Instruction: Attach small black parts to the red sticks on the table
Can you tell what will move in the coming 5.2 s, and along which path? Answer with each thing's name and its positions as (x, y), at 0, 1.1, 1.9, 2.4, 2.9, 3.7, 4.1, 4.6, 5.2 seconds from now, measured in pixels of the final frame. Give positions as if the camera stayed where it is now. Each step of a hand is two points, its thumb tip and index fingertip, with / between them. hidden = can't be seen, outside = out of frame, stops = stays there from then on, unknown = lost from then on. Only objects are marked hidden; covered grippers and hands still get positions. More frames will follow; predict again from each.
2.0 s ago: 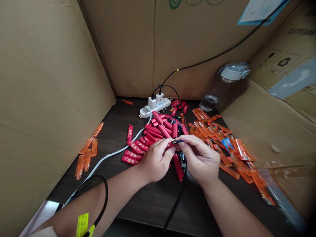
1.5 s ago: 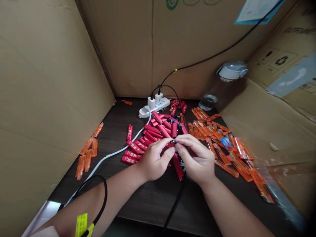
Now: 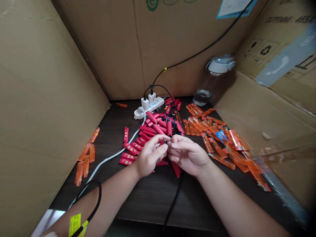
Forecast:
red lighter body: (161, 144) (141, 138) (149, 141) (160, 145) (160, 143) (160, 141) (160, 143) (162, 144) (155, 140)
small black part: hidden hidden hidden (172, 133) (175, 133) (171, 135) (171, 137) (169, 139) (171, 136)
left hand: (167, 145)/(170, 141) (140, 126)/(145, 133) (148, 130)/(151, 142) (166, 140)/(165, 148) (166, 139)/(167, 146) (165, 139)/(168, 141) (164, 143)/(168, 139) (166, 146)/(171, 140) (161, 138)/(164, 143)
right hand: (173, 145)/(177, 144) (180, 139)/(177, 137) (171, 139)/(166, 135) (175, 136)/(174, 132) (174, 138)/(174, 131) (174, 141)/(174, 132) (174, 141)/(174, 133) (172, 144)/(170, 140) (177, 139)/(175, 131)

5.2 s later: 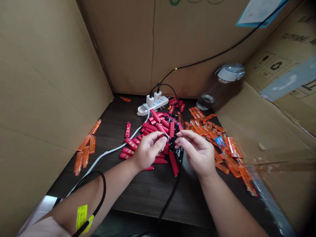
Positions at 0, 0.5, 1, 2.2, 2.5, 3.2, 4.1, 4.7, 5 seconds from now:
red lighter body: (160, 140) (155, 138) (156, 138) (155, 143) (154, 144) (156, 144) (160, 143) (160, 147) (160, 147)
small black part: hidden hidden hidden hidden hidden (171, 141) (168, 140) (164, 143) (163, 144)
left hand: (167, 138)/(168, 143) (162, 136)/(156, 146) (162, 136)/(157, 146) (158, 130)/(163, 144) (157, 128)/(165, 145) (160, 129)/(166, 144) (173, 145)/(171, 146) (175, 151)/(167, 154) (175, 152)/(163, 156)
right hand: (181, 140)/(180, 133) (180, 143)/(176, 140) (171, 148)/(169, 146) (180, 139)/(180, 137) (175, 145)/(169, 144) (170, 142)/(170, 140) (171, 145)/(168, 137) (175, 147)/(168, 146) (172, 152)/(167, 150)

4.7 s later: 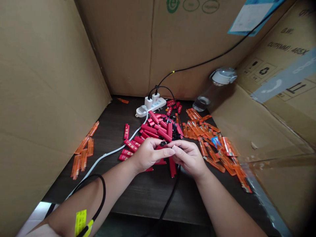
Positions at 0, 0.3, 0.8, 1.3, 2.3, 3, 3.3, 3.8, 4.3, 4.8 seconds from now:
left hand: (175, 152)/(167, 155) (174, 152)/(162, 157) (172, 155)/(166, 160) (171, 157)/(165, 159) (167, 155)/(162, 155) (165, 159)/(162, 155) (165, 161)/(167, 161) (164, 162)/(166, 162) (168, 148)/(169, 154) (165, 147)/(164, 147)
right hand: (174, 148)/(167, 147) (171, 153)/(166, 151) (173, 148)/(170, 142) (173, 149)/(169, 143) (168, 149)/(164, 141) (167, 150)/(162, 140) (168, 151)/(160, 143) (168, 153)/(161, 145) (177, 144)/(173, 135) (182, 140)/(176, 136)

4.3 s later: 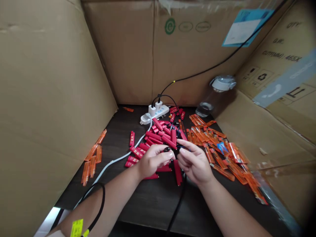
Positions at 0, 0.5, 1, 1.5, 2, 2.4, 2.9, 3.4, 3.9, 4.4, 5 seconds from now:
red lighter body: (163, 152) (160, 153) (160, 154) (164, 152) (164, 152) (133, 133) (122, 130) (120, 137) stops
left hand: (172, 154)/(174, 160) (169, 153)/(169, 153) (170, 154)/(168, 154) (171, 151)/(175, 144) (170, 153)/(175, 146) (128, 129)/(128, 121) (123, 133)/(122, 127) (142, 129)/(142, 125) (165, 153)/(164, 151) (167, 151)/(166, 151) (175, 152)/(174, 148)
right hand: (182, 150)/(177, 141) (186, 146)/(180, 142) (185, 148)/(178, 145) (186, 147)/(179, 145) (186, 147)/(178, 146) (187, 146)/(180, 145) (191, 145)/(186, 145) (194, 140)/(186, 141) (196, 137)/(195, 136) (193, 139)/(190, 137) (181, 145)/(178, 143)

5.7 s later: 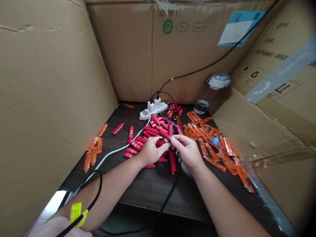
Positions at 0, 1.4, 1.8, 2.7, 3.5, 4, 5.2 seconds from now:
red lighter body: (161, 143) (166, 139) (166, 139) (167, 140) (166, 140) (167, 141) (168, 142)
left hand: (171, 143)/(169, 147) (168, 142)/(173, 134) (168, 142)/(173, 134) (169, 142)/(173, 135) (169, 143)/(171, 136) (171, 143)/(174, 138) (171, 145)/(175, 138)
right hand: (171, 139)/(169, 139) (172, 140)/(171, 139) (172, 141)/(171, 141) (172, 142)/(170, 143) (174, 146)/(171, 143) (175, 147)/(171, 141) (177, 143)/(175, 137)

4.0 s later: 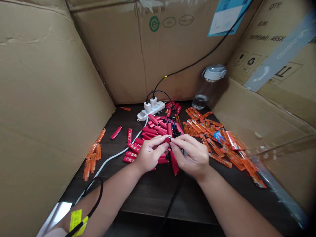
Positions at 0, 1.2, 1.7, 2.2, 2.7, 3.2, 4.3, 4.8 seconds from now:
red lighter body: (165, 141) (166, 142) (165, 142) (166, 143) (166, 143) (166, 143) (141, 131) (147, 135)
small black part: (171, 139) (172, 140) (171, 139) (170, 139) (170, 139) (169, 140) (145, 125) (151, 129)
left hand: (169, 143)/(172, 137) (169, 145)/(173, 137) (169, 144)/(173, 137) (167, 146)/(175, 137) (169, 146)/(176, 138) (168, 146)/(177, 139) (147, 129)/(149, 124) (153, 131)/(155, 134)
right hand: (174, 147)/(168, 141) (175, 143)/(172, 137) (173, 144)/(172, 142) (173, 144)/(171, 146) (172, 143)/(172, 146) (172, 142)/(172, 147) (175, 139)/(176, 144) (183, 166)/(182, 164)

